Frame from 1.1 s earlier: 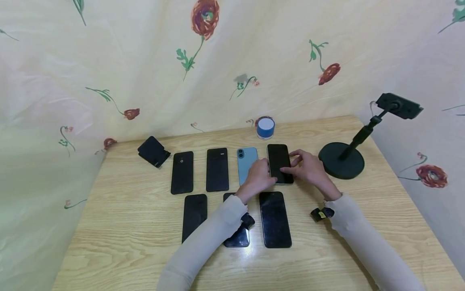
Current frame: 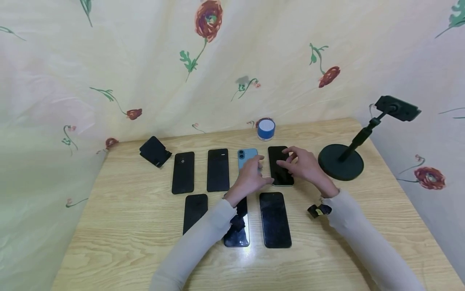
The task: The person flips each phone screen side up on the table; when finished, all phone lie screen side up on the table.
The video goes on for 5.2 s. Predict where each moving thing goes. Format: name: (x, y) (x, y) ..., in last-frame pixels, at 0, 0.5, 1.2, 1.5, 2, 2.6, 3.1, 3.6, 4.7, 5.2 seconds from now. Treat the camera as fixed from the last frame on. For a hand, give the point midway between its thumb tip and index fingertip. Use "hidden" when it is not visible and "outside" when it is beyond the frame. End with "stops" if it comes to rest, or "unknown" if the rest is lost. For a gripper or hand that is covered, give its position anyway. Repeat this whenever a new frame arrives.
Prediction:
left hand: (276, 168) (265, 166) (262, 169) (264, 173) (266, 176) (267, 173) (267, 169) (267, 165) (258, 160) (254, 164)
right hand: (288, 157) (274, 156) (266, 158) (264, 159) (265, 158) (265, 159) (267, 158) (270, 155) (262, 163) (263, 162)

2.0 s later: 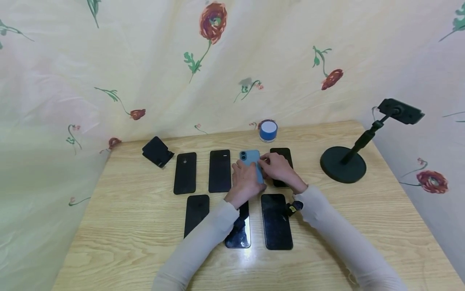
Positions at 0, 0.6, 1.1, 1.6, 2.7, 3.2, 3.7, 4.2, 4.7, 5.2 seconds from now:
left hand: (268, 177) (268, 175) (269, 171) (269, 166) (260, 161) (256, 165) (253, 169) stops

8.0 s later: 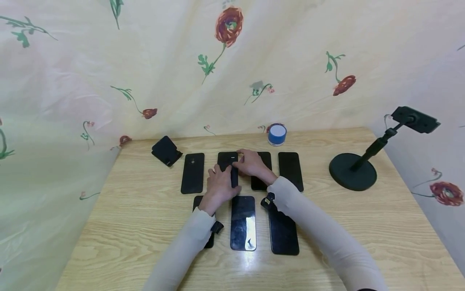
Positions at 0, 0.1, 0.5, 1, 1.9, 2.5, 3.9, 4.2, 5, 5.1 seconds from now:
left hand: (244, 176) (243, 176) (244, 177) (244, 176) (244, 173) (244, 172) (236, 167) (233, 167) (226, 169) (226, 170)
right hand: (243, 157) (243, 157) (243, 157) (243, 157) (248, 156) (247, 157) (240, 168) stops

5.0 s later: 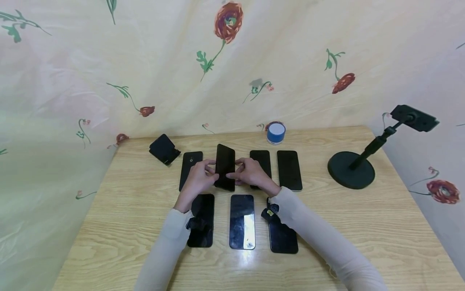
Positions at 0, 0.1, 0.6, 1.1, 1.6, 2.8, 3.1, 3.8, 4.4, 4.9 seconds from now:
left hand: (225, 168) (225, 169) (224, 170) (225, 171) (226, 173) (225, 174) (222, 173) (205, 172) (203, 177) (204, 178)
right hand: (239, 168) (239, 168) (240, 169) (241, 169) (240, 170) (235, 167) (228, 167) (214, 166) (210, 166) (209, 166)

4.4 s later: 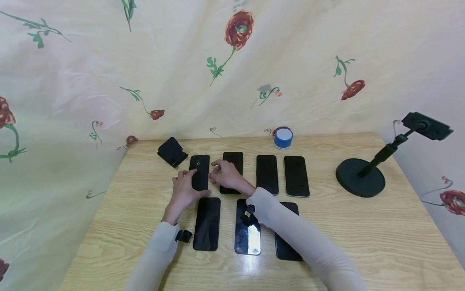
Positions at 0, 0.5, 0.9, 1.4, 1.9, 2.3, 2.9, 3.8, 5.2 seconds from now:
left hand: (210, 180) (211, 181) (212, 181) (212, 180) (211, 178) (213, 175) (214, 172) (204, 172) (200, 176)

